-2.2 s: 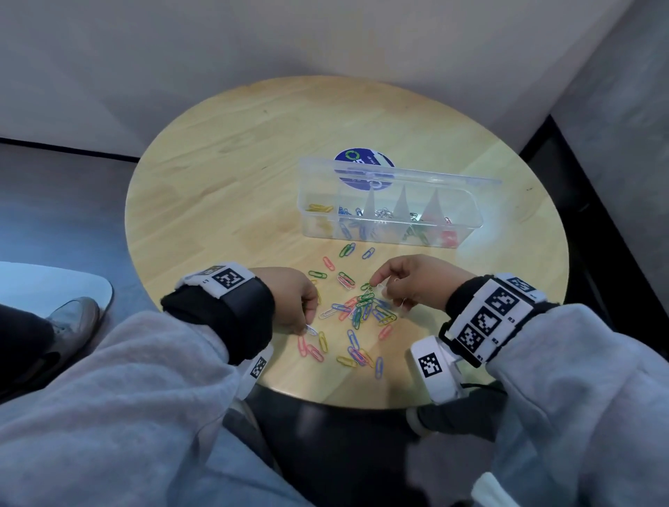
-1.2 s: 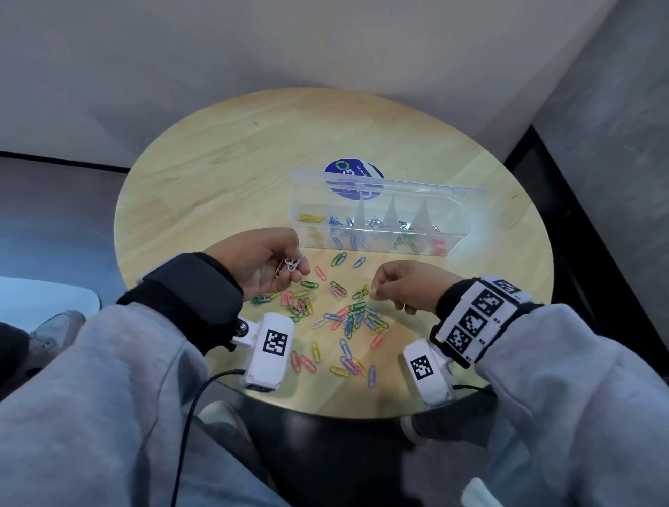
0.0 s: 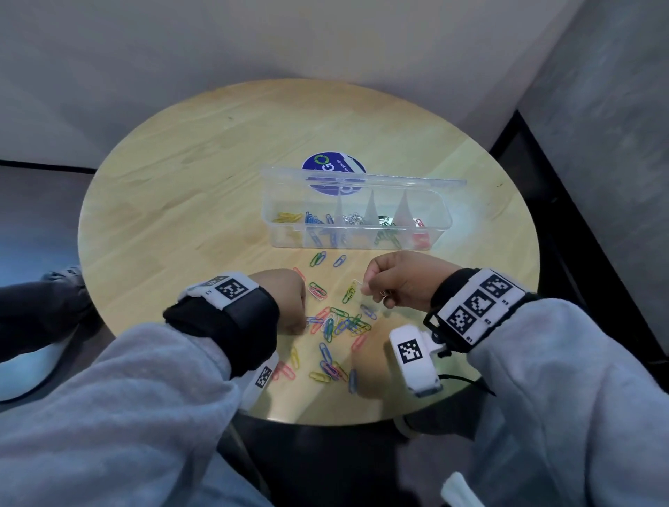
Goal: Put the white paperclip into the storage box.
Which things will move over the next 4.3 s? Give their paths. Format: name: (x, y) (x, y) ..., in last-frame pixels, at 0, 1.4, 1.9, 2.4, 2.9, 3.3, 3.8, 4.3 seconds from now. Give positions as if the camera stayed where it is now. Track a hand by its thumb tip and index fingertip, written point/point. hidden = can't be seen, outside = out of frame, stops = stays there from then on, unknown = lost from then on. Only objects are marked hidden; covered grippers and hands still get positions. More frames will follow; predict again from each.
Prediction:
bunch of white paperclips: hidden (283, 279) hidden hidden hidden (257, 238) (257, 242) (290, 234)
bunch of white paperclips: (388, 297) (348, 299) (358, 301) (369, 302) (380, 304) (362, 287) (365, 284) (386, 244)
left hand: (294, 323)/(296, 322) (303, 271)/(308, 271) (308, 290)/(315, 282) (315, 296)/(312, 294) (308, 285)/(293, 284) (256, 232)/(239, 223) (262, 234)/(289, 231) (283, 184)/(314, 212)
right hand: (365, 294)/(372, 287) (335, 314)/(333, 304) (350, 321)/(343, 320) (362, 305)/(359, 309) (371, 303)/(372, 294) (359, 283)/(344, 283) (362, 272)/(353, 275) (390, 237)/(365, 229)

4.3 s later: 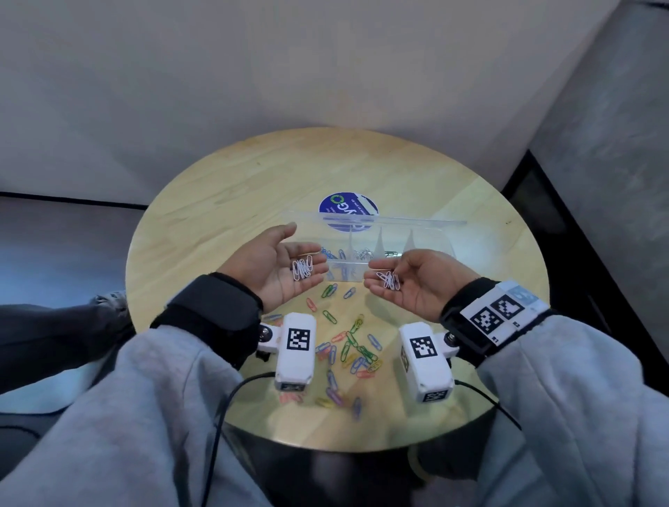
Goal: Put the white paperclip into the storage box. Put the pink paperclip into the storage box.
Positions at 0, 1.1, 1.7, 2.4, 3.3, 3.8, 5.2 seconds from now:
left hand: (297, 226)/(324, 249) (303, 251)/(301, 265) (257, 333)/(255, 316) (262, 335)/(257, 335) (271, 317)/(263, 322) (289, 334)/(278, 330) (286, 324)/(289, 320)
right hand: (393, 273)/(369, 265) (394, 271)/(386, 270) (328, 328)/(320, 293) (319, 322)/(314, 324) (313, 321)/(308, 323) (317, 339)/(314, 337) (326, 324)/(317, 332)

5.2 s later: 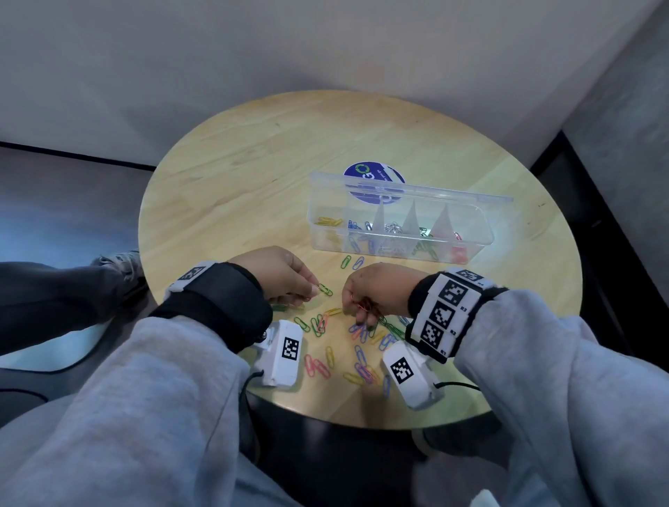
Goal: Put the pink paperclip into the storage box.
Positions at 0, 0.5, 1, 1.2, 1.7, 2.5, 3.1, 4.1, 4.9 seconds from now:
bunch of pink paperclips: (369, 306) hidden hidden hidden hidden (328, 358) (398, 293) hidden (424, 300)
left hand: (314, 295)/(318, 291) (298, 275)/(308, 282) (323, 309)/(317, 311) (318, 278)/(307, 295) (294, 265)/(284, 285) (310, 266)/(300, 285) (351, 310)/(352, 307) (346, 311)/(348, 304) (353, 319)/(354, 317)
right hand: (356, 297)/(348, 305) (337, 328)/(325, 320) (350, 308)/(355, 315) (360, 319)/(362, 319) (325, 372)/(315, 357) (337, 356)/(336, 354) (401, 300)/(387, 295) (384, 349)/(384, 344) (411, 294)/(400, 294)

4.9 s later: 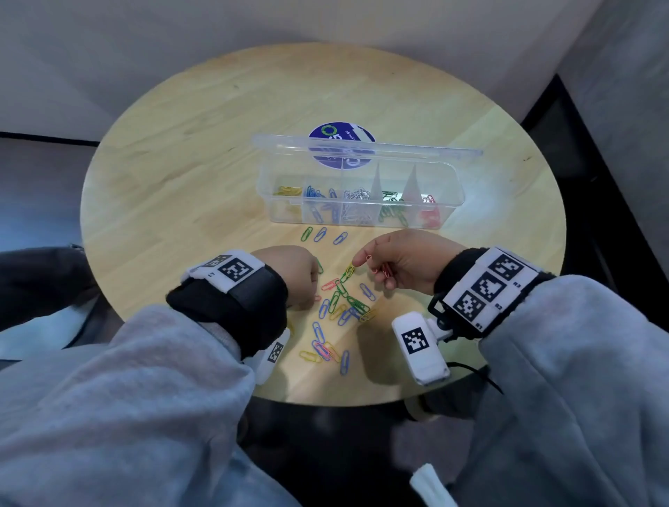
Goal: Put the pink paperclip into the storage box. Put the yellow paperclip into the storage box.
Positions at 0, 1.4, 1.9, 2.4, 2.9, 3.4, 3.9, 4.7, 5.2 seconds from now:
bunch of pink paperclips: hidden hidden hidden hidden (366, 207) (433, 179) hidden hidden hidden
bunch of pink paperclips: (386, 271) hidden (433, 231) (441, 247) (470, 200) (474, 178) hidden hidden hidden
left hand: (311, 295)/(312, 293) (293, 253)/(301, 251) (334, 285)/(334, 278) (342, 278)/(338, 276) (371, 198)/(376, 192) (441, 170)/(448, 162) (414, 178)/(428, 167) (289, 286)/(285, 271) (300, 283)/(295, 281)
right hand: (373, 265)/(358, 266) (337, 331)/(334, 329) (423, 218)/(433, 220) (421, 232)/(426, 229) (477, 208)/(449, 188) (479, 170)/(479, 153) (464, 178)/(452, 177) (368, 280)/(343, 270) (374, 274)/(377, 276)

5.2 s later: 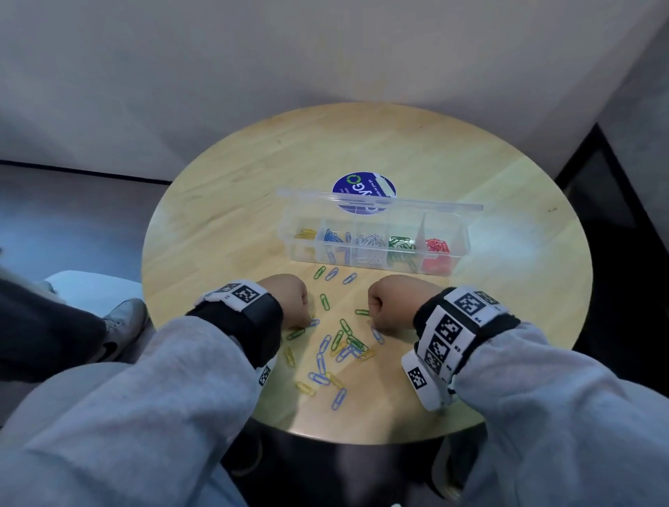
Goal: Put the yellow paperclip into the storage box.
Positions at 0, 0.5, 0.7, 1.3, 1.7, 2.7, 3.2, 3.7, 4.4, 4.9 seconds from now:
bunch of yellow paperclips: hidden hidden (283, 306) (261, 299) (247, 295) hidden hidden hidden (264, 314) hidden
left hand: (307, 317)/(302, 315) (300, 299)/(309, 297) (283, 299)/(299, 303) (255, 285)/(260, 290) (248, 283)/(265, 290) (258, 288)/(271, 293) (259, 308)/(263, 301) (268, 319)/(258, 314) (270, 305)/(290, 307) (291, 340)/(299, 336)
right hand: (377, 315)/(378, 317) (393, 313)/(382, 321) (382, 328)/(376, 334) (373, 349)/(369, 348) (376, 327)/(364, 324) (352, 335)/(342, 333) (349, 352)/(344, 352) (361, 324)/(363, 322) (335, 354)/(347, 357) (336, 380)/(346, 374)

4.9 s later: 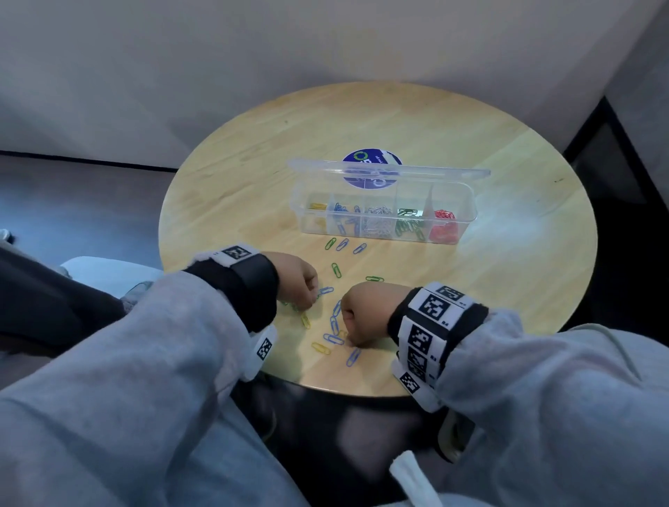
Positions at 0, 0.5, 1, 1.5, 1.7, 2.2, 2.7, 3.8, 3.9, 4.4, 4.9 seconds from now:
bunch of yellow paperclips: hidden hidden hidden hidden hidden hidden hidden (312, 220) (300, 218) (289, 186) (314, 199)
bunch of yellow paperclips: hidden hidden (409, 281) (421, 277) (423, 279) (432, 275) (432, 272) (410, 246) (400, 241) (335, 194) (314, 199)
left hand: (306, 303)/(314, 300) (309, 321)/(306, 315) (310, 292)/(330, 306) (321, 309)/(333, 326) (313, 299)/(338, 321) (320, 349)/(327, 346) (330, 340)/(333, 331) (308, 216)/(327, 215) (297, 207)/(323, 206) (287, 177)/(306, 171) (292, 176)/(308, 167)
right hand: (349, 340)/(358, 336) (375, 315)/(378, 312) (392, 277)/(382, 279) (399, 262)/(402, 272) (400, 263)/(406, 274) (406, 259)/(415, 269) (407, 257)/(415, 266) (421, 254)/(394, 235) (410, 246)/(385, 230) (339, 195)/(325, 183) (341, 197)/(324, 183)

